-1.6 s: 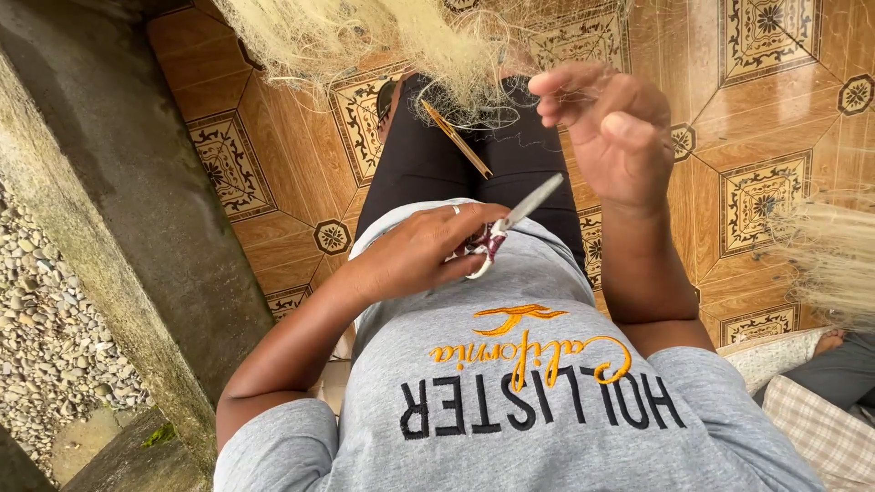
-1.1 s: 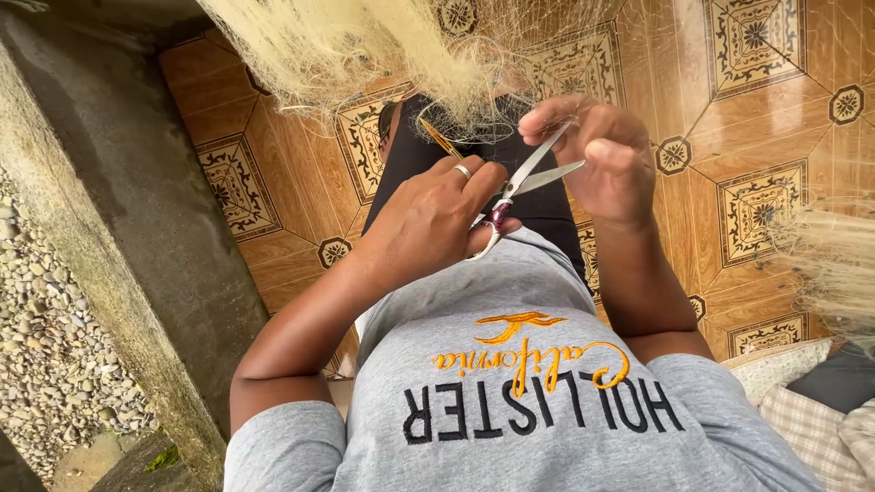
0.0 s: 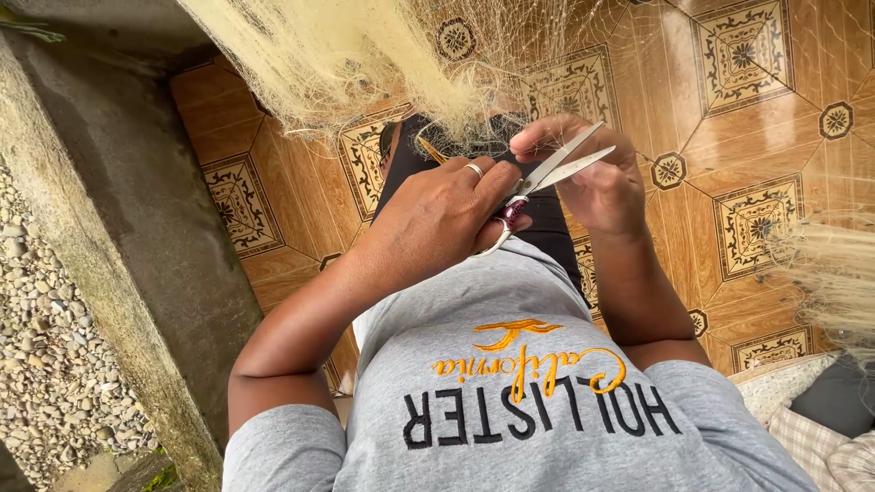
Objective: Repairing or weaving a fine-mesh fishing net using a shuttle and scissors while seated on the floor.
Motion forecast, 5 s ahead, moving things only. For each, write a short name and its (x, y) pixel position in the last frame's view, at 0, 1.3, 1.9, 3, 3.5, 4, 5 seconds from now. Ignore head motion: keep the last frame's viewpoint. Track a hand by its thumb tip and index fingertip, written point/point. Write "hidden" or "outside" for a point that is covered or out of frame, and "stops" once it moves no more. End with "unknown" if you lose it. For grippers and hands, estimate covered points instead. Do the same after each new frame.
metal scissors with purple and white handles: (524, 190) (455, 244) (454, 232) (454, 232) (429, 235) (477, 193) (470, 216)
yellow netting shuttle: (435, 152) (435, 152) (455, 171) (428, 187) (397, 195) (445, 167) hidden
pale yellow fine-mesh fishing net: (424, 57) (416, 69) (400, 49) (395, 75) (396, 81) (408, 80) (388, 51)
left hand: (502, 218)/(514, 175) (445, 240)/(447, 230) (479, 176)/(457, 168) (439, 219)/(444, 202) (418, 219)/(408, 178) (471, 187)/(440, 140) (430, 302)/(451, 293)
right hand: (577, 167)/(566, 178) (616, 81)/(624, 98) (594, 88)/(601, 115) (579, 91)/(581, 110) (575, 95)/(576, 115) (570, 100)/(574, 118) (580, 107)/(575, 131)

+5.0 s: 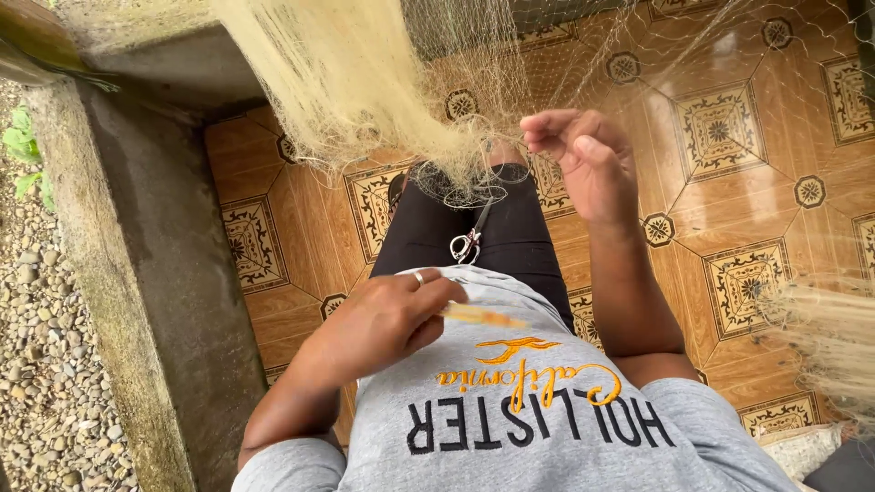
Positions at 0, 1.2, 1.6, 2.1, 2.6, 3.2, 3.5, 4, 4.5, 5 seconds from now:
yellow netting shuttle: (472, 314) (445, 187) (429, 123) (431, 84) (434, 83) (469, 115) (452, 105) (427, 95) (450, 94) (480, 122)
pale yellow fine-mesh fishing net: (410, 82) (411, 79) (401, 92) (393, 99) (397, 85) (406, 68) (402, 51) (392, 50) (403, 73) (407, 81)
left hand: (437, 309)/(457, 302) (467, 191)/(466, 192) (454, 140)/(456, 137) (452, 93)/(459, 96) (446, 103)/(455, 106) (477, 108)/(482, 113) (472, 103)/(480, 122) (442, 84)/(456, 110) (467, 98)/(480, 122) (496, 125)/(496, 142)
right hand: (579, 138)/(574, 159) (495, 152)/(461, 128) (568, 101)/(568, 96) (645, 82)/(667, 24) (656, 78)/(661, 79) (588, 92)/(599, 93) (597, 73)/(597, 80) (603, 74)/(596, 81) (559, 131)/(559, 134) (525, 106)/(542, 89)

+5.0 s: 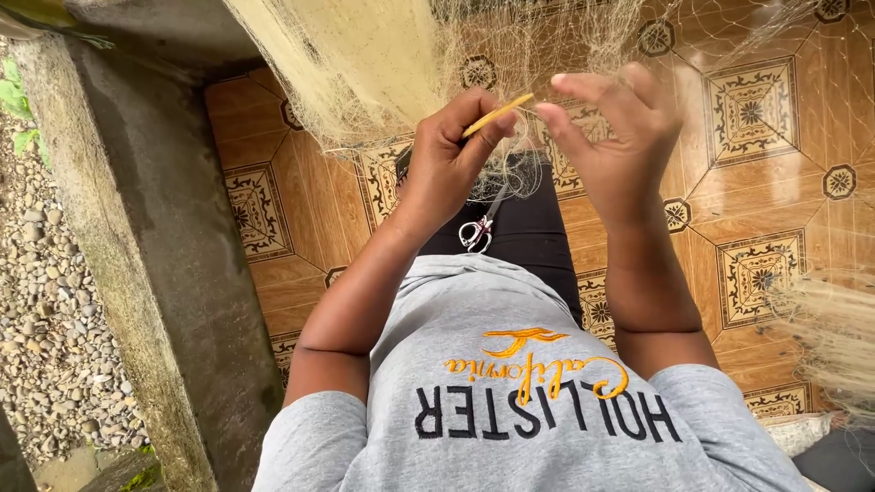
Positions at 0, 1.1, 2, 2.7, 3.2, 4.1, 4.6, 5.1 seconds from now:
yellow netting shuttle: (494, 116) (478, 114) (466, 110) (460, 159) (457, 116) (449, 123) stops
left hand: (511, 119)/(509, 136) (500, 117)/(505, 140) (486, 109)/(491, 130) (472, 138)/(475, 138) (479, 108)/(488, 116) (480, 132)/(491, 139) (473, 123)/(486, 133) (464, 125)/(470, 127)
right hand: (542, 99)/(561, 81) (552, 110)/(560, 75) (524, 117)/(554, 70) (541, 118)/(557, 93) (568, 137)/(587, 128) (534, 113)/(559, 86) (511, 133)/(554, 88) (517, 140)/(550, 85)

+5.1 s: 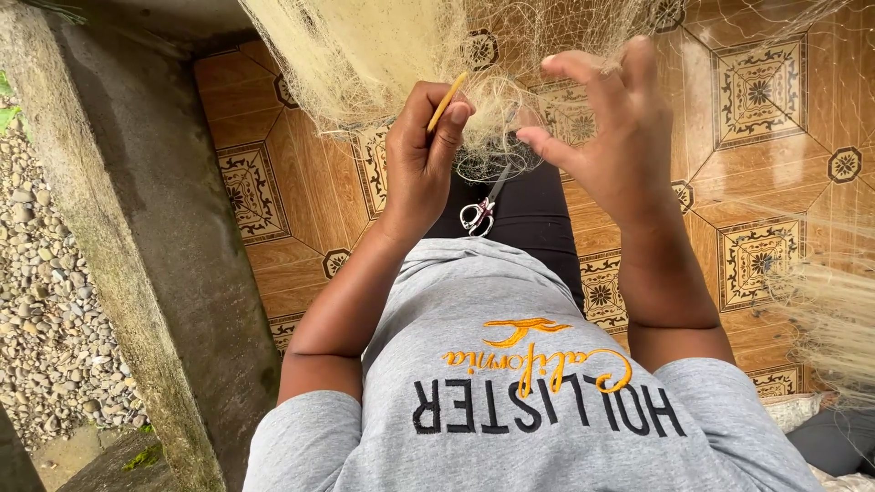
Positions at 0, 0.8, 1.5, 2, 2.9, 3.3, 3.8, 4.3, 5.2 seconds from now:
metal scissors with purple and white handles: (487, 205) (487, 205) (495, 201) (500, 197) (484, 272) (507, 217) (495, 136) (475, 136) (479, 130)
yellow netting shuttle: (446, 104) (452, 148) (484, 231) stops
pale yellow fine-mesh fishing net: (417, 57) (414, 63) (436, 78) (436, 67) (437, 75) (434, 71) (426, 50) (422, 52) (411, 56)
left hand: (464, 108)/(470, 110) (453, 126)/(459, 99) (472, 213)/(476, 208) (484, 221)/(488, 195) (467, 299)/(477, 273) (509, 256)/(518, 216) (510, 141)/(494, 101) (491, 127)/(478, 114) (494, 135)/(489, 108)
right hand: (519, 124)/(555, 65) (530, 112)/(564, 54) (545, 75)/outside (540, 100)/(579, 50) (563, 95)/(594, 45) (550, 116)/(577, 62) (534, 135)/(561, 79) (539, 104)/(569, 75) (611, 62)/(629, 63)

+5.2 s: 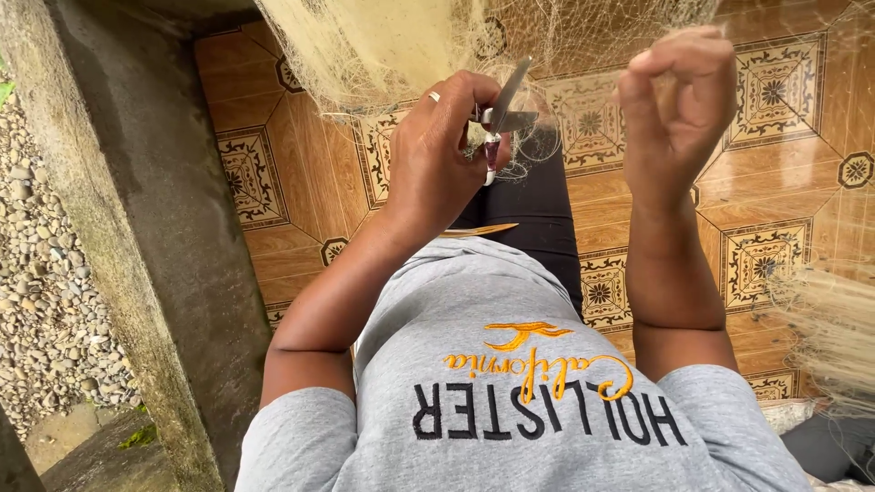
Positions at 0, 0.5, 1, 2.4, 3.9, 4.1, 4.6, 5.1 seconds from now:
metal scissors with purple and white handles: (492, 128) (500, 110) (506, 95) (524, 148) (507, 167) (507, 163) stops
pale yellow fine-mesh fishing net: (424, 46) (423, 36) (428, 34) (450, 47) (458, 56) stops
left hand: (505, 132)/(502, 104) (519, 112)/(510, 87) (525, 96)/(514, 75) (561, 159)/(524, 117) (502, 183)/(459, 173) (504, 188)/(457, 166) (509, 202)/(451, 175) (501, 196)/(450, 173)
right hand: (630, 62)/(649, 64) (662, 61)/(751, 41) (674, 142)/(692, 146) (544, 93)/(597, 40) (534, 147)/(584, 72) (534, 141)/(579, 73) (531, 137)/(574, 77) (532, 134)/(573, 76)

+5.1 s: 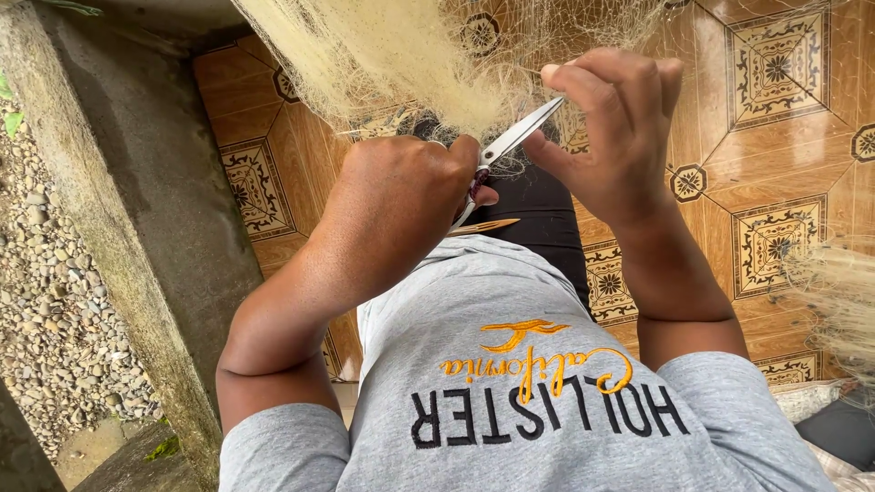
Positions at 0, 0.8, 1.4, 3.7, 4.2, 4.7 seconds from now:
metal scissors with purple and white handles: (487, 157) (487, 167) (496, 165) (499, 225) stops
yellow netting shuttle: (480, 227) (480, 227) (480, 227) (480, 227) (459, 246) (430, 273)
pale yellow fine-mesh fishing net: (431, 60) (423, 61) (421, 59) hidden hidden (434, 83)
left hand: (486, 194)/(433, 175) (475, 184)/(447, 165) (469, 176)/(454, 169) (439, 208)/(439, 209) (422, 237)/(418, 237) (402, 248)/(413, 254)
right hand: (509, 130)/(546, 68) (508, 157)/(545, 91) (496, 167)/(529, 105) unknown

